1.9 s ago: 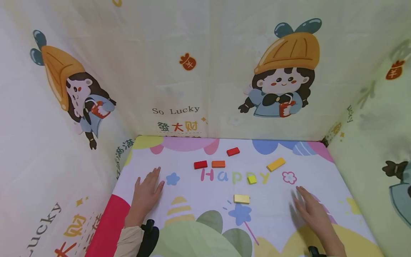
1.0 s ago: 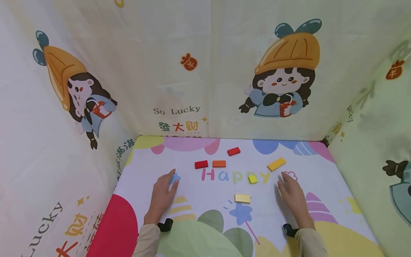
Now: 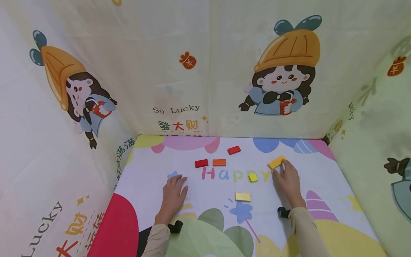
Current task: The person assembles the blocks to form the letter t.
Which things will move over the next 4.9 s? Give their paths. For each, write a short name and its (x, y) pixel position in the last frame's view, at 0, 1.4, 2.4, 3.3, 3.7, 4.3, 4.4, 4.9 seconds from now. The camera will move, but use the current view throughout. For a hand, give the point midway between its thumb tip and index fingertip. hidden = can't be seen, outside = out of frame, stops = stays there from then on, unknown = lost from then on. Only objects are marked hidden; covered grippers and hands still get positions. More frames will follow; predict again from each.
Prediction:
long yellow block: (277, 163) (277, 162) (276, 162) (274, 163) (273, 164) (270, 164) stops
left hand: (186, 184) (192, 172) (197, 168) stops
right hand: (281, 167) (280, 166) (280, 166) (278, 167) (276, 167) (272, 168) stops

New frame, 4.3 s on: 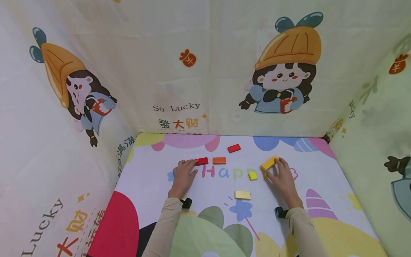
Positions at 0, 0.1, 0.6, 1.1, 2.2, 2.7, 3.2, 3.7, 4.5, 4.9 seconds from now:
long yellow block: (270, 163) (269, 163) (267, 163) (263, 164) (252, 166) (247, 168) (241, 170) (236, 172) (223, 177) (218, 180)
right hand: (272, 167) (272, 167) (269, 167) (265, 167) (254, 170) (249, 172) (243, 175) (237, 177) (224, 182) (219, 185)

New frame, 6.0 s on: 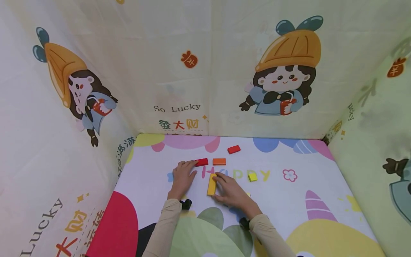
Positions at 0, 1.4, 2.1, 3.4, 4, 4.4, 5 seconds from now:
red block: (202, 162) (202, 162) (202, 162) (207, 168) stops

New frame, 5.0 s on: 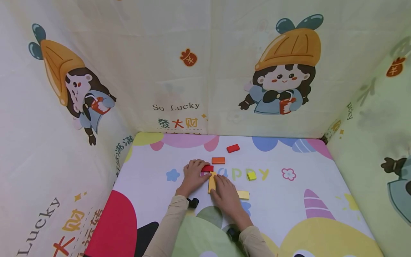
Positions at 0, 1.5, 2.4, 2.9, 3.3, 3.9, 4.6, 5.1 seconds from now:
orange block: (218, 161) (218, 161) (220, 163) (220, 166) (219, 168) stops
right hand: (212, 185) (220, 162) (223, 165) (223, 167) (223, 169) (219, 171) (215, 174) (215, 174)

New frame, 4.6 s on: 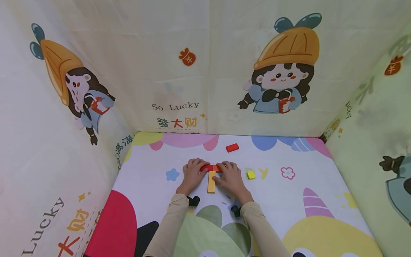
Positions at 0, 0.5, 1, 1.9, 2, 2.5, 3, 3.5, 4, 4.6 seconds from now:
right hand: (215, 173) (214, 173) (214, 173) (214, 173) (214, 173) (216, 172) (218, 171) (224, 162) (230, 151) (230, 151)

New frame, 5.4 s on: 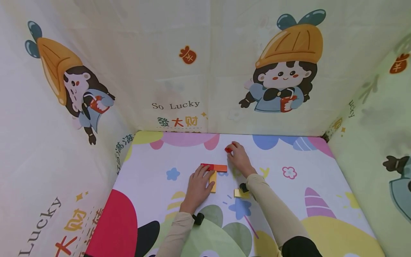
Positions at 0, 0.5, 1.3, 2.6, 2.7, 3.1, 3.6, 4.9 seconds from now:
red block: (229, 149) (225, 152) (219, 156) (214, 159) stops
right hand: (227, 153) (223, 156) (217, 157) (213, 162) stops

